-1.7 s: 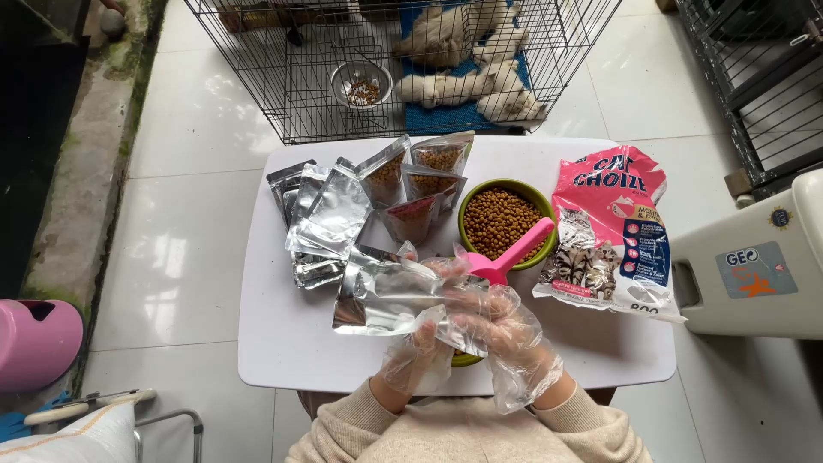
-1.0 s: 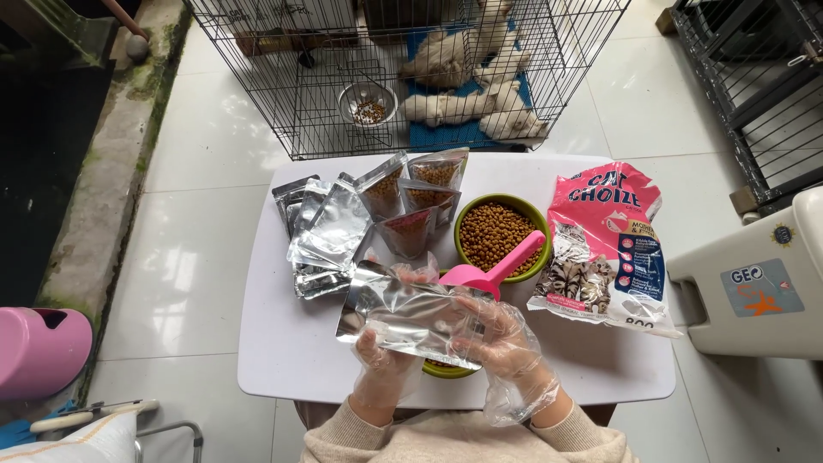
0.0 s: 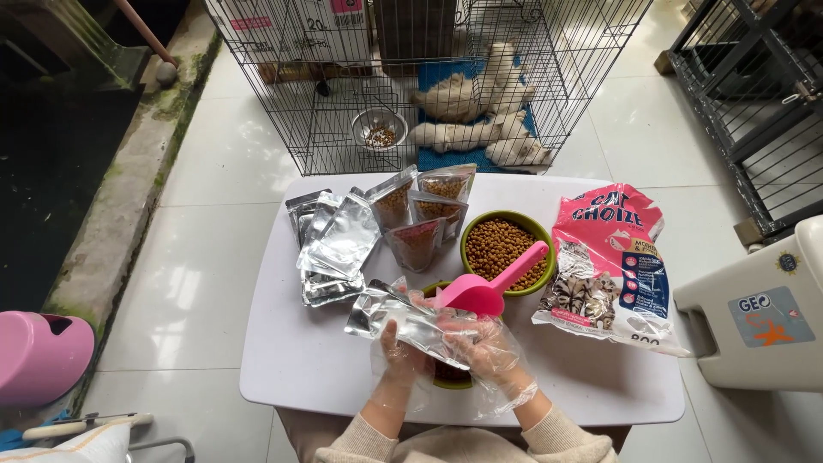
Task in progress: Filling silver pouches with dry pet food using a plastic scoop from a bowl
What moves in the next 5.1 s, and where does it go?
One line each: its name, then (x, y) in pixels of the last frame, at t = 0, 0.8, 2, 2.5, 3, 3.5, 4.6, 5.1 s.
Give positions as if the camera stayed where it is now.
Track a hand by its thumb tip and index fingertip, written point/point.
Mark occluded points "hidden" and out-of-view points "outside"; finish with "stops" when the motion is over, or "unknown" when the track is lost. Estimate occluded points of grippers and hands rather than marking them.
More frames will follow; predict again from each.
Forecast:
left hand: (393, 321)/(403, 287) (389, 320)/(402, 288) (390, 320)/(398, 287) (390, 317)/(397, 287) (392, 314)/(398, 286) (385, 316)/(393, 289) (391, 312)/(418, 299) (370, 316)/(394, 305)
right hand: (442, 334)/(431, 314) (441, 337)/(440, 323) (431, 343)/(431, 327) (438, 340)/(436, 327) (433, 339)/(429, 329) (434, 338)/(433, 324) (433, 355)/(434, 318) (435, 354)/(437, 314)

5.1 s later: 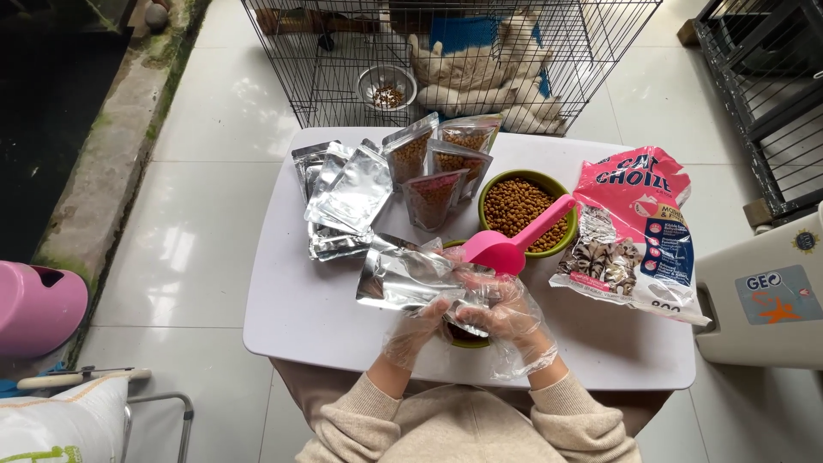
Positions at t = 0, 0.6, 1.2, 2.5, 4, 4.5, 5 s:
empty silver foil pouch: (417, 280) (408, 273) (412, 273) (376, 324) stops
pink plastic scoop: (505, 248) (505, 248) (505, 248) (505, 248) (497, 276) (492, 285) (493, 286)
left hand: (386, 275)/(410, 265) (346, 295)/(368, 283) (391, 285)/(408, 269) (469, 353)/(452, 287) (462, 350)/(431, 285) (461, 352)/(424, 281) (462, 339)/(421, 278)
right hand: (452, 318)/(455, 276) (442, 318)/(441, 265) (447, 320)/(449, 268) (505, 305)/(504, 285) (513, 233)/(517, 238) (510, 246)/(516, 250) (507, 265)/(556, 245)

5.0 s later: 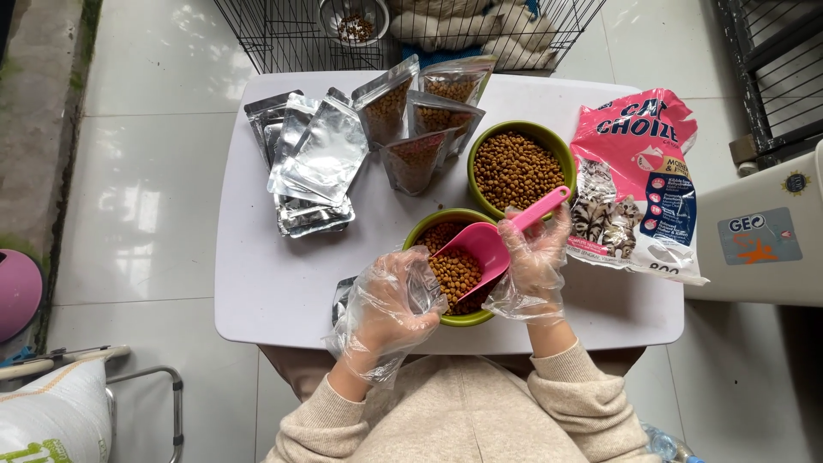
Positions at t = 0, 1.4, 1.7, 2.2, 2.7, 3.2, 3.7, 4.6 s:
empty silver foil pouch: (366, 296) (376, 294) (378, 295) (380, 294) (378, 294) (392, 280) (344, 266) (324, 288)
pink plastic scoop: (485, 248) (482, 253) (484, 261) (531, 258) (551, 244) (513, 234) (498, 258) (500, 246)
left hand: (454, 310)/(406, 244) (454, 318)/(443, 253) (452, 313)/(443, 251) (450, 312)/(443, 257) (453, 301)/(440, 252) (424, 295)/(419, 243) (379, 272)/(344, 218) (416, 245)/(352, 204)
right hand: (501, 227)/(555, 202) (489, 237)/(508, 223) (494, 246)/(513, 249) (563, 218)/(577, 254) (601, 226)/(616, 231) (527, 207)/(541, 206) (521, 249)/(529, 242) (533, 246)/(539, 242)

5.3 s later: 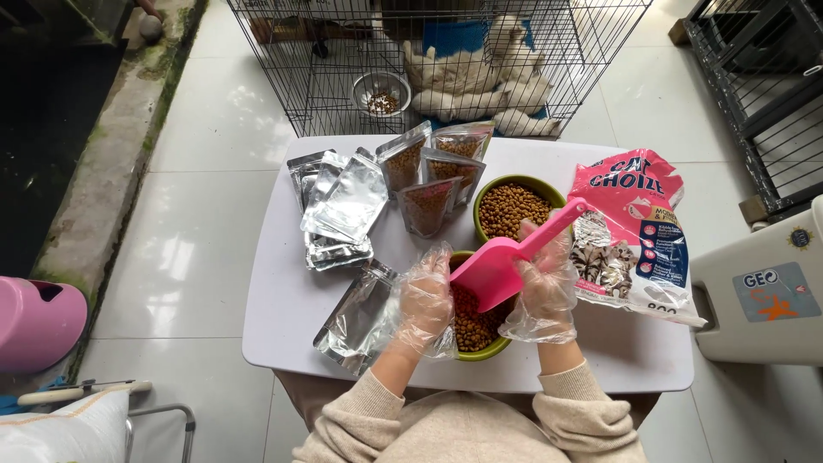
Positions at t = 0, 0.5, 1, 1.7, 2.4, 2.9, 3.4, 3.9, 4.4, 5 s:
pink plastic scoop: (498, 268) (488, 267) (497, 271) (493, 279) (489, 278) (495, 285) (502, 296) (492, 296) (513, 276) (519, 282)
left hand: (444, 284)/(446, 252) (446, 280)/(447, 252) (437, 287)/(444, 256) (443, 277)/(425, 271) (427, 276)/(421, 264) (426, 275)/(412, 259) (414, 278)/(443, 252) (440, 275)/(437, 289) (445, 299)/(447, 264) (442, 301)/(448, 260)
right hand: (508, 259)/(539, 225) (513, 267)/(505, 251) (491, 258)/(493, 248) (516, 235)/(513, 243) (492, 249)/(509, 242) (522, 256)/(519, 241) (535, 265)/(531, 274) (510, 267)/(512, 274) (542, 244)/(541, 251) (538, 247)/(540, 253)

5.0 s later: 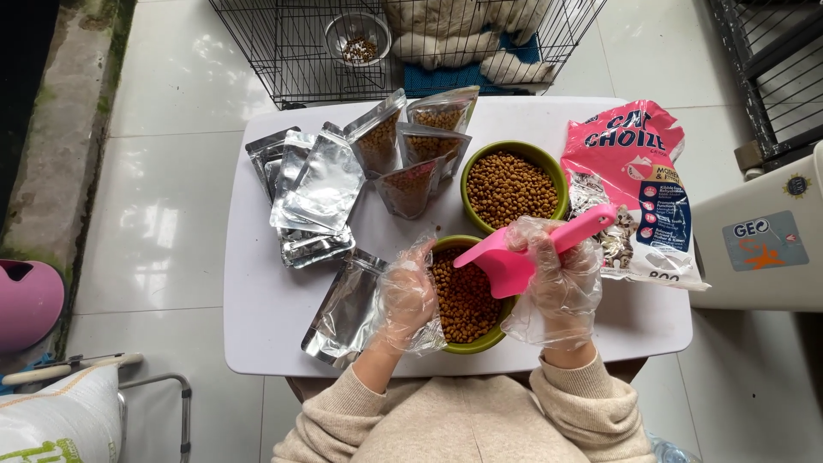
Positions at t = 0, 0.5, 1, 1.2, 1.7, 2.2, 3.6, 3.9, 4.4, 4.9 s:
pink plastic scoop: (507, 261) (480, 265) (495, 302) (481, 298) (509, 256) (481, 262) (478, 265) (480, 267) (484, 263) (494, 250)
left hand: (427, 278)/(431, 235) (424, 281)/(432, 244) (419, 276)/(431, 239) (420, 278)/(432, 240) (420, 279)/(432, 238) (419, 277)/(431, 237) (424, 273)/(430, 243) (434, 309)/(437, 301) (498, 314)/(459, 254) (516, 295)/(475, 234)
right hand: (528, 224)/(529, 229) (506, 222)/(497, 234) (510, 267)/(515, 268) (496, 266)/(495, 264) (529, 222)/(533, 232) (499, 217)/(496, 233) (511, 218)/(500, 233) (501, 218)/(485, 240) (508, 221)/(494, 238) (502, 223)/(505, 228)

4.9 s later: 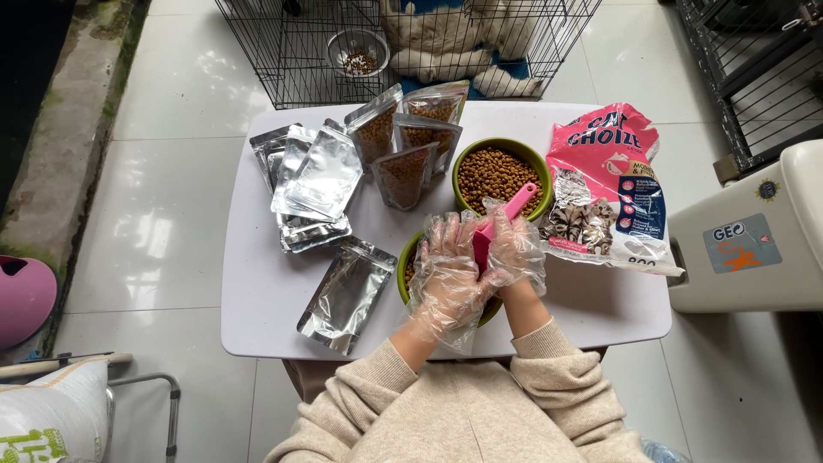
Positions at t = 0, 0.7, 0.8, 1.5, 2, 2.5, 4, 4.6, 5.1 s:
pink plastic scoop: (485, 240) (476, 257) (477, 258) (506, 246) (534, 238) (518, 243) (479, 265) stops
left hand: (504, 275)/(466, 219) (404, 256)/(408, 211) (405, 260)/(406, 212) (407, 259)/(410, 220) (420, 251)/(421, 224) (401, 270)/(411, 218) (416, 247)/(423, 218) (445, 238)/(441, 236) (430, 238)/(430, 221)
right hand: (492, 214)/(495, 220) (498, 211)/(498, 217) (502, 210)/(501, 218) (562, 205)/(554, 214) (572, 214)/(606, 193) (569, 201)/(566, 221) (522, 234)/(532, 236) (513, 230)/(517, 235) (516, 235)/(502, 252)

